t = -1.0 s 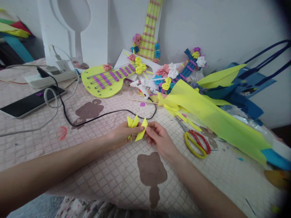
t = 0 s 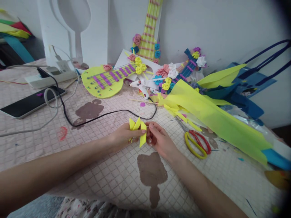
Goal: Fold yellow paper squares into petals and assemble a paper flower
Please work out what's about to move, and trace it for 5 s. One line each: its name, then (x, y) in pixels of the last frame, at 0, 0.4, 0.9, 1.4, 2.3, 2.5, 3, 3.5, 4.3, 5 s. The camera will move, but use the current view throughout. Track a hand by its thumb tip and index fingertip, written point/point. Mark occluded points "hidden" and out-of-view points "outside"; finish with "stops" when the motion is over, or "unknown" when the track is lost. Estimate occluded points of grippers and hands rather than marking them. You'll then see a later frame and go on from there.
folded yellow paper petals: (139, 129) (138, 126) (140, 128) (140, 129) (138, 135) (137, 134) (142, 129) (145, 130) stops
left hand: (148, 131)/(148, 133) (146, 129)/(144, 131) (142, 121)/(145, 123) (146, 123)/(148, 125) (140, 114)/(151, 126) (135, 112)/(154, 122) (133, 113)/(150, 115) (140, 132)/(144, 130) (141, 130)/(146, 128) (141, 131)/(147, 130)
right hand: (149, 125)/(146, 127) (143, 131)/(146, 128) (147, 129)/(149, 130) (142, 132)/(143, 132) (140, 135)/(142, 127) (139, 135)/(141, 127) (145, 131)/(147, 131) (148, 133)/(145, 129) stops

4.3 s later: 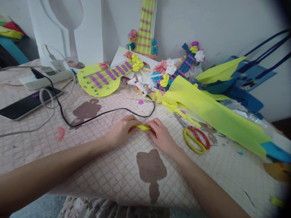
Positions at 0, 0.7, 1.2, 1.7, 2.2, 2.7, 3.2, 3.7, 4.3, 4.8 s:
folded yellow paper petals: (144, 128) (144, 129) (142, 128) (141, 122) (139, 121) (140, 124) (141, 123) (138, 129) (141, 131) (142, 131)
left hand: (139, 128)/(144, 126) (139, 129)/(146, 128) (140, 129)/(145, 129) (141, 127)/(142, 119) (139, 119)/(139, 120) (140, 120)/(142, 122) (139, 125)/(141, 125) (139, 130)/(140, 129) (140, 132)/(142, 132) (139, 133)/(141, 132)
right hand: (149, 130)/(144, 128) (148, 131)/(145, 129) (147, 132)/(142, 123) (149, 127)/(147, 128) (147, 127)/(146, 121) (142, 132)/(143, 120) (149, 124)/(147, 119) (148, 128)/(145, 128) (148, 134)/(147, 134) (147, 133)/(145, 133)

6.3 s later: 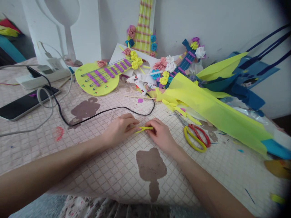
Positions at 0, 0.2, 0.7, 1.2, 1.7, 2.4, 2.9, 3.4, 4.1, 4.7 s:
right hand: (148, 130)/(146, 130) (147, 130)/(146, 130) (147, 131)/(145, 126) (148, 131)/(146, 127) (163, 115)/(148, 111) (145, 130)/(145, 130) (149, 124)/(147, 116) (159, 118)/(147, 115) (149, 128)/(148, 129) (148, 129)/(147, 130)

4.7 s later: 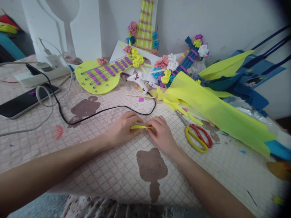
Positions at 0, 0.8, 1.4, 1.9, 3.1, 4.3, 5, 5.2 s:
folded yellow paper petals: (141, 127) (142, 126) (142, 126) (140, 127) (148, 128) (150, 126) (151, 133) (150, 130)
white spool of thread: hidden hidden hidden hidden hidden (179, 109) (160, 119) (159, 120)
left hand: (142, 130)/(142, 125) (142, 128)/(143, 126) (141, 127)/(142, 128) (140, 127)/(142, 128) (142, 129)/(141, 129) (146, 128)/(142, 130) (146, 133)/(146, 135) (145, 131)/(145, 132)
right hand: (149, 128)/(147, 130) (149, 128)/(147, 130) (148, 128)/(146, 129) (149, 128)/(146, 130) (207, 107)/(205, 103) (188, 105)/(179, 106) (167, 120)/(162, 121) (166, 122)/(161, 122)

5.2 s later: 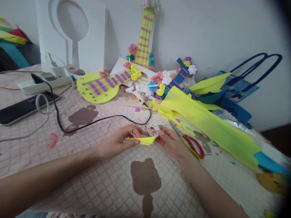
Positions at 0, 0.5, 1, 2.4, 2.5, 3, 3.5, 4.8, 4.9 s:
folded yellow paper petals: (145, 140) (142, 132) (141, 131) (141, 129) (141, 129) (142, 129) (144, 133) (141, 134) (141, 134)
white spool of thread: (153, 130) (149, 140) (149, 138) (153, 138) (153, 138) (141, 145) stops
left hand: (140, 141)/(140, 142) (139, 136)/(138, 136) (138, 135)/(138, 134) (139, 135)/(142, 134) (139, 135)/(142, 134) (139, 133)/(137, 134) (141, 137)/(139, 139) (143, 136)/(140, 138) (143, 136)/(140, 138)
right hand: (159, 132)/(155, 132) (152, 138)/(146, 140) (153, 136)/(147, 136) (160, 132)/(158, 134) (160, 131)/(159, 133) (153, 137)/(152, 138) (145, 137)/(144, 139) (145, 135)/(143, 136) (145, 135)/(143, 136)

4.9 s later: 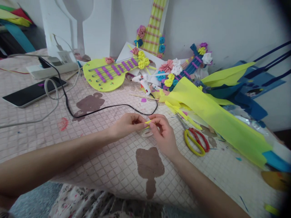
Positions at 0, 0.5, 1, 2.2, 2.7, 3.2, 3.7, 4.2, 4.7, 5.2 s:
folded yellow paper petals: (148, 123) (148, 123) (148, 123) (151, 127) (145, 129) (143, 129) (142, 129) (145, 126) (145, 128) (148, 126)
white spool of thread: (147, 132) (147, 132) (147, 132) (149, 136) (146, 139) (145, 139) (147, 139) (148, 136) stops
left hand: (150, 125)/(147, 127) (150, 126)/(147, 128) (150, 127)/(146, 128) (148, 129)/(146, 130) (149, 127)/(144, 131) (146, 127)/(142, 131) (147, 125)/(144, 131) (147, 129)/(145, 124) (144, 130)/(151, 127) (143, 129)/(148, 127)
right hand: (152, 124)/(150, 125) (152, 125)/(151, 125) (152, 125)/(150, 126) (152, 125)/(151, 123) (153, 126)/(150, 123) (151, 131)/(148, 127) (153, 133)/(147, 130) (154, 133)/(148, 130) (155, 131)/(150, 129) (154, 128)/(151, 126)

